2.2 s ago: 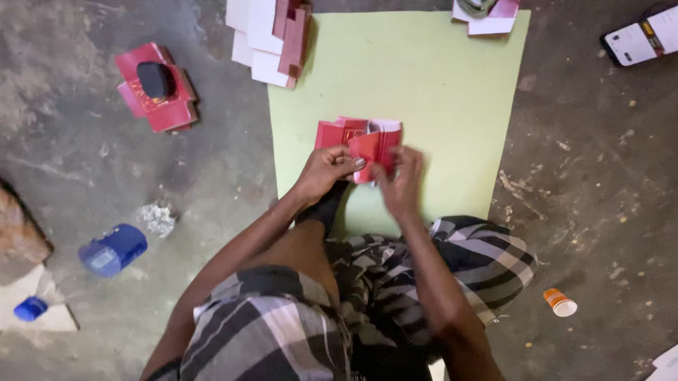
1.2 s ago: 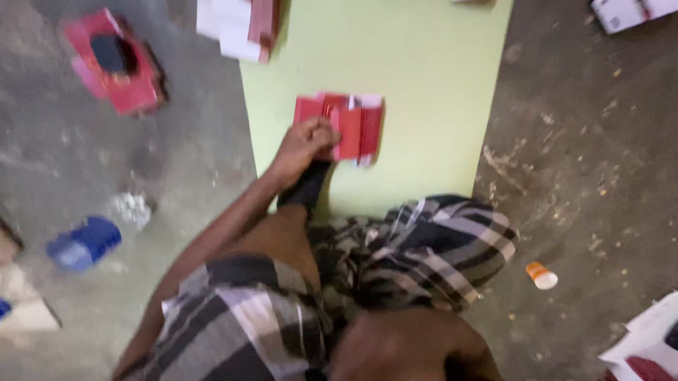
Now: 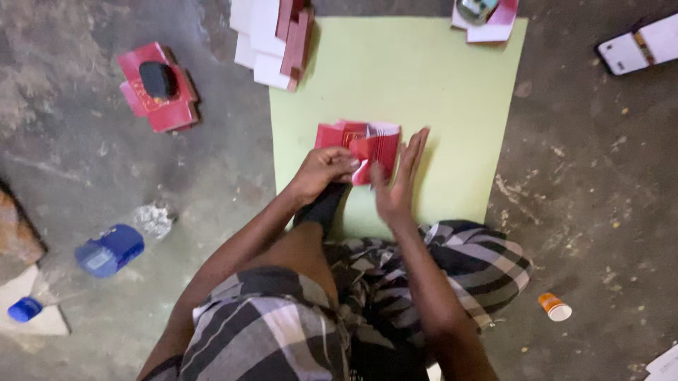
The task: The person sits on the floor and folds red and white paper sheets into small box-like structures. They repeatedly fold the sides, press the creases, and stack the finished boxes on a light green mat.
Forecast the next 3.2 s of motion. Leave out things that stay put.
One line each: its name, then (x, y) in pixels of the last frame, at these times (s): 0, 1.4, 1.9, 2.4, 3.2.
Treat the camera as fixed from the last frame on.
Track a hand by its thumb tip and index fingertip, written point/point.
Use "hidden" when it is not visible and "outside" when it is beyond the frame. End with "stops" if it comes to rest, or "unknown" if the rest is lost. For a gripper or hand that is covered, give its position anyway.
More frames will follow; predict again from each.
stack of red and white paper box blanks: (362, 149) (360, 150) (361, 152) (362, 153) (377, 153)
left hand: (353, 163)/(356, 161) (351, 162)/(353, 162) (351, 164)/(352, 164) (349, 164)/(354, 163) (361, 150)/(371, 113)
right hand: (377, 161)/(421, 132) (372, 158)/(427, 128) (363, 167)/(414, 132) (368, 164)/(428, 135) (388, 174)/(390, 151)

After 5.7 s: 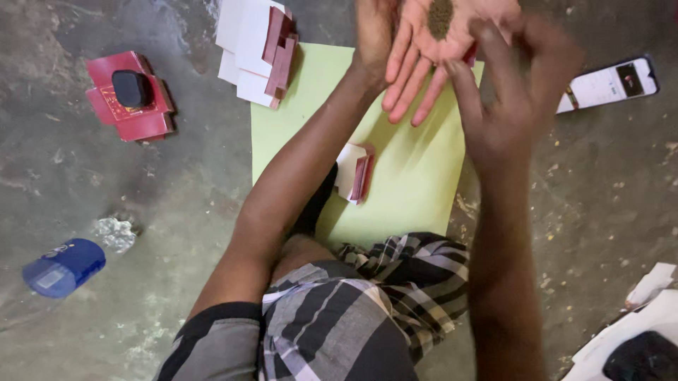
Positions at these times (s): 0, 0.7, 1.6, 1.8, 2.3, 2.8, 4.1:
pinch of brown granules: hidden hidden hidden hidden (380, 73) (357, 91) (356, 110)
right hand: (459, 76)/(482, 44) (462, 51)/(460, 25) (522, 8)/(515, 8) (449, 55)/(445, 49) (362, 91)/(361, 74) (340, 128)/(353, 83) (407, 181)/(408, 175)

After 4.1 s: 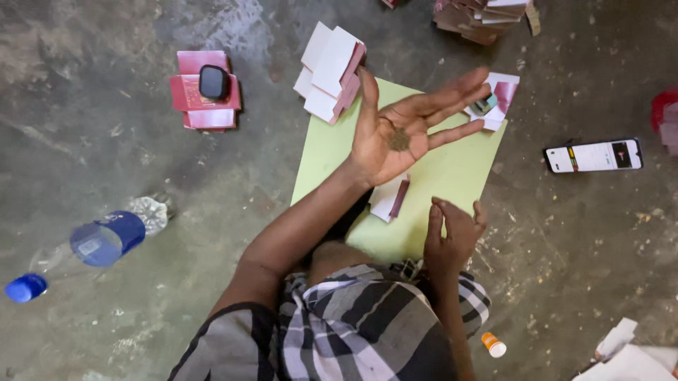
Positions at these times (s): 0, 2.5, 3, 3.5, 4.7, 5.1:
stack of red and white paper box blanks: (389, 198) (389, 198) (389, 198) (389, 198) (372, 188) (370, 191)

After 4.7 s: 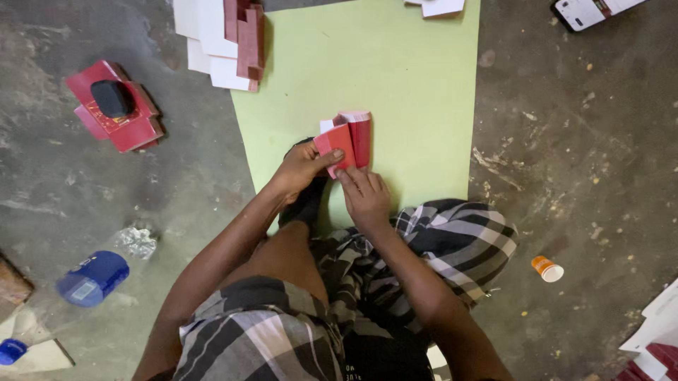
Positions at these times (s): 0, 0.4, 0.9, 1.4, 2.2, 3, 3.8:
left hand: (338, 154)/(344, 154) (327, 156)/(331, 142) (327, 156)/(330, 151) (329, 158)/(335, 148) (328, 161)/(334, 153) stops
right hand: (345, 184)/(339, 174) (403, 231)/(380, 214) (362, 153)/(366, 145) (354, 154)/(363, 144) (350, 153)/(364, 146) (347, 153)/(362, 148) (349, 154)/(359, 149)

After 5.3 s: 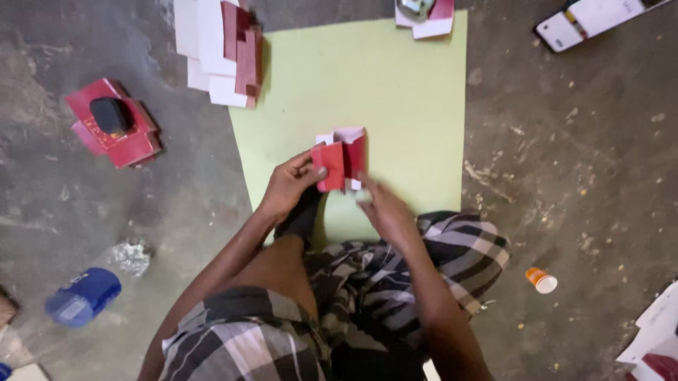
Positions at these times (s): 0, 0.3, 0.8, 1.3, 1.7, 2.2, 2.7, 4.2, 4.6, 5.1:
left hand: (323, 171)/(326, 153) (316, 174)/(318, 171) (320, 178)/(322, 177) (320, 180)/(323, 180) (321, 179)/(321, 182) (319, 180)/(320, 182) (317, 180)/(320, 182) (319, 179)/(324, 179) (321, 179)/(323, 182) (325, 173)/(312, 176)
right hand: (355, 205)/(358, 174) (347, 249)/(350, 233) (359, 160)/(374, 131) (332, 186)/(371, 139) (333, 184)/(381, 139) (342, 169)/(388, 134) (340, 174)/(391, 138) (341, 167)/(395, 134) (339, 168)/(394, 131) (355, 171)/(369, 148)

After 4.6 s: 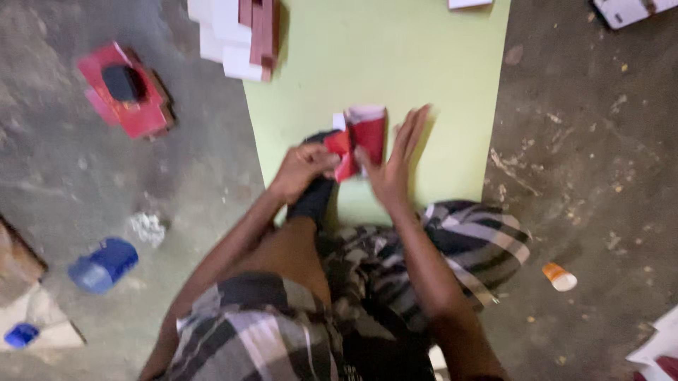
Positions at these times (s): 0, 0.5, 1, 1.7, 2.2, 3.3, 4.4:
left hand: (336, 159)/(339, 161) (341, 152)/(327, 155) (342, 131)/(348, 120) (366, 168)/(382, 115) (356, 173)/(379, 113) (335, 141)/(336, 134) (361, 158)/(368, 127)
right hand: (356, 149)/(417, 112) (373, 153)/(389, 128) (377, 158)/(390, 136) (372, 165)/(376, 164) (365, 177)/(361, 156) (401, 158)/(364, 165) (374, 153)/(378, 139)

